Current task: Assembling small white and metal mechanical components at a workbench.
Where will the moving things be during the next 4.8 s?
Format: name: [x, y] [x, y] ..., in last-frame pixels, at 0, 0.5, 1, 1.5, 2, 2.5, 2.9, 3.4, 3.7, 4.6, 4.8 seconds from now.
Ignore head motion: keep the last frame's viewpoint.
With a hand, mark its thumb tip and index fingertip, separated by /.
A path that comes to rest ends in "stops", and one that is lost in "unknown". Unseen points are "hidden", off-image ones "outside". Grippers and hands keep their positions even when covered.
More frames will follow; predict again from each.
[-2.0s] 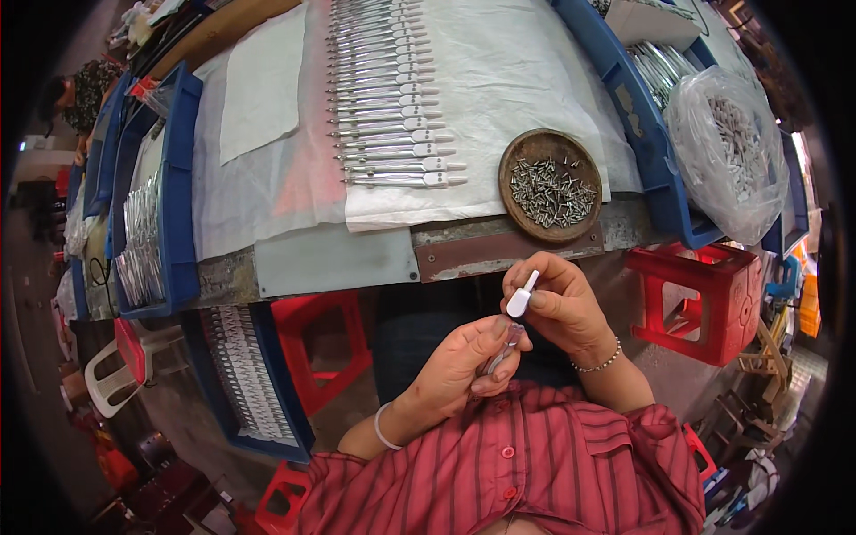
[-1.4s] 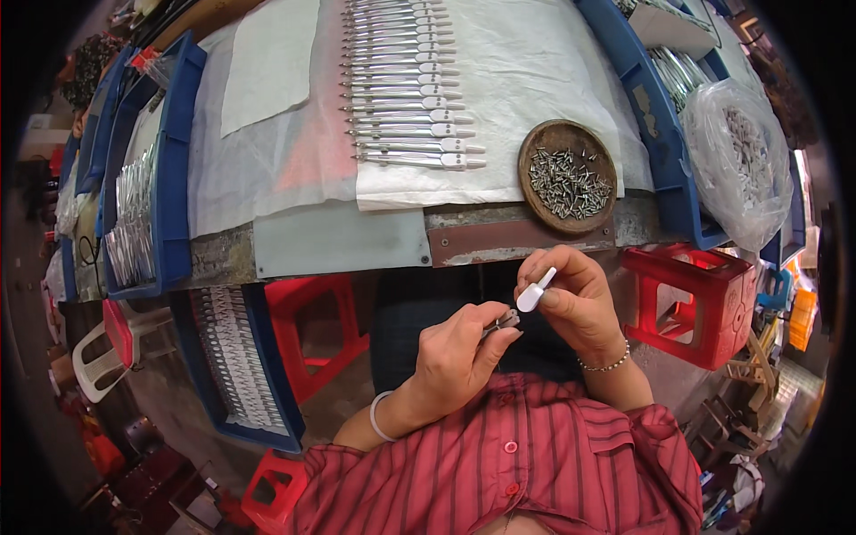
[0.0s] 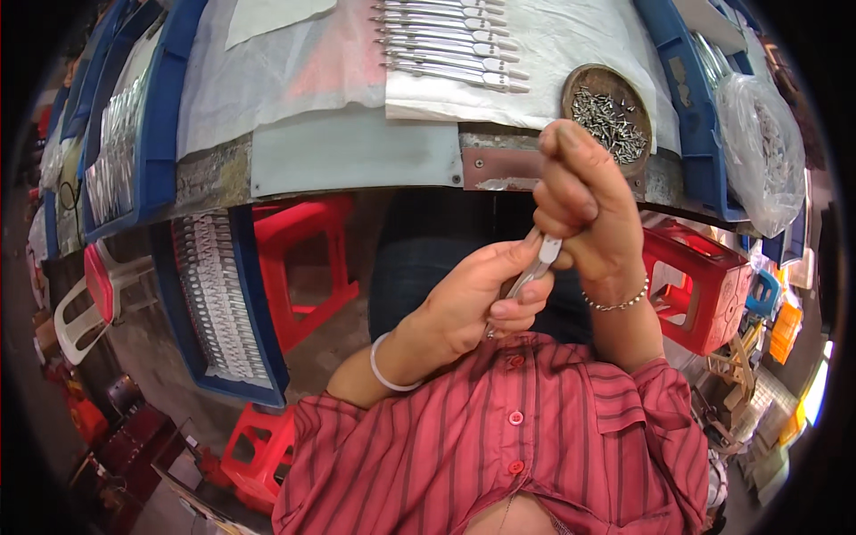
white plastic compass head: [550, 249] [556, 244] [539, 225] [556, 242] [567, 271] [557, 256] [561, 239] [552, 236] [555, 243] [579, 251] [576, 250]
metal compass legs: [523, 284] [526, 280] [507, 240] [516, 262] [532, 306] [521, 289] [527, 260] [520, 256] [527, 264] [549, 289] [546, 289]
left hand: [528, 232]/[561, 262] [533, 226]/[549, 267] [498, 197]/[519, 229] [516, 216]/[549, 244] [535, 254]/[558, 280] [524, 235]/[525, 280] [531, 206]/[555, 237] [521, 207]/[543, 238] [510, 220]/[547, 247] [548, 240]/[569, 271] [545, 239]/[567, 268]
right hand: [575, 129]/[551, 148] [580, 127]/[559, 144] [575, 126]/[564, 141] [601, 144]/[585, 157] [595, 163]/[584, 182] [575, 147]/[559, 161] [602, 138]/[588, 154] [587, 137]/[573, 151] [592, 142]/[575, 151] [593, 142]/[583, 161] [592, 141]/[584, 161]

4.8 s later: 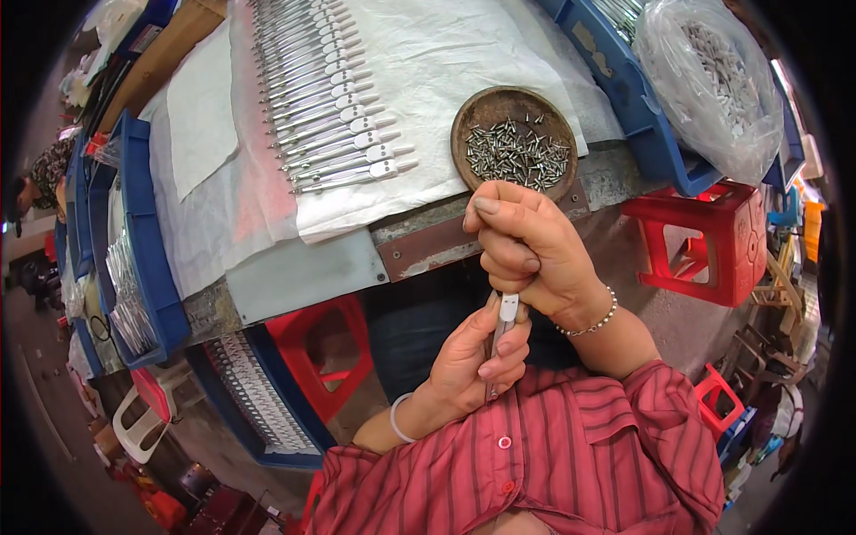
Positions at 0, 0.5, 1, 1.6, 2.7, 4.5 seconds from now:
white plastic compass head: [508, 308] [505, 303] [492, 287] [490, 285] [480, 291] [479, 306]
metal compass legs: [498, 344] [494, 342] [480, 330] [480, 329] [472, 331] [469, 344]
left hand: [487, 296]/[516, 317] [481, 295]/[516, 316] [472, 284]/[501, 308] [470, 281]/[500, 303] [456, 294]/[486, 302] [457, 299]/[491, 316]
right hand: [488, 196]/[482, 223] [521, 176]/[504, 174] [528, 158]/[511, 125] [530, 136]/[532, 129] [494, 312]/[494, 300] [538, 163]/[536, 143]

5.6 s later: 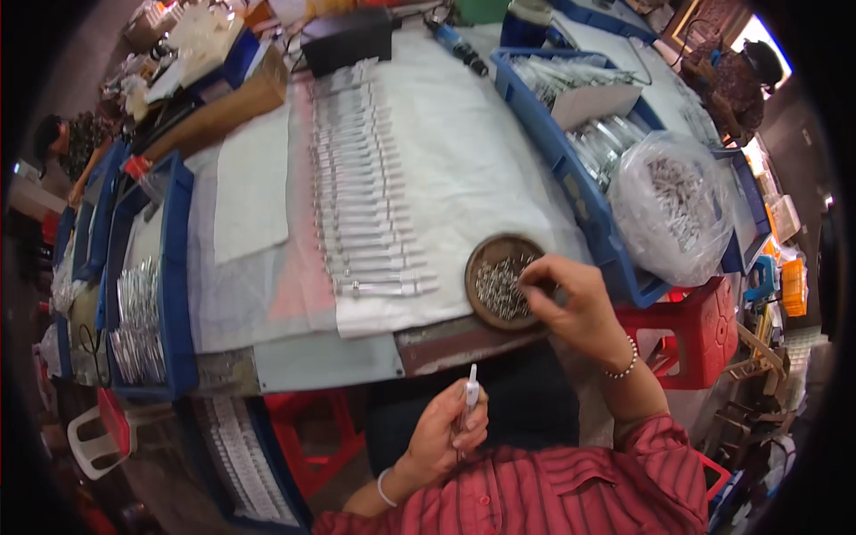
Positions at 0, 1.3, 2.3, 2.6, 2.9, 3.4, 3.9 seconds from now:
white plastic compass head: [472, 389] [458, 387] [468, 403] [484, 413] [488, 409] [486, 414] [467, 408]
metal compass legs: [464, 420] hidden [458, 430] [473, 437] [475, 435] [477, 433] [453, 439]
left hand: [457, 391]/[480, 398] [471, 397]/[480, 398] [477, 401]/[504, 410] [475, 404]/[506, 418] [490, 405]/[507, 413] [480, 389]/[505, 407] [468, 390]/[495, 395]
right hand: [533, 291]/[531, 278] [496, 401]/[494, 392] [495, 396]/[486, 389] [518, 321]/[505, 351] [497, 324]/[492, 359] [502, 314]/[501, 346] [480, 345]/[469, 346]

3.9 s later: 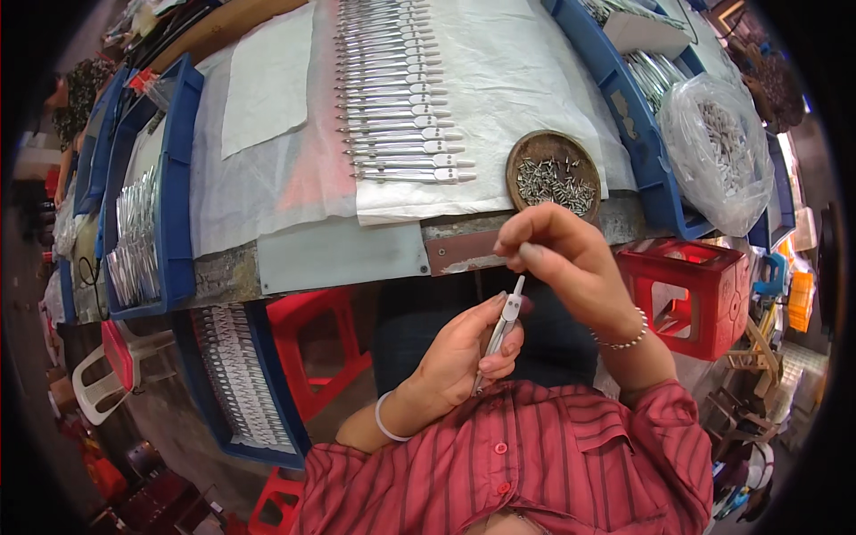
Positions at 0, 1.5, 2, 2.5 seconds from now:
white plastic compass head: [512, 305] outside outside outside
metal compass legs: [494, 344] outside outside outside
right hand: [521, 239]/[508, 239] outside outside [449, 163]/[438, 153]

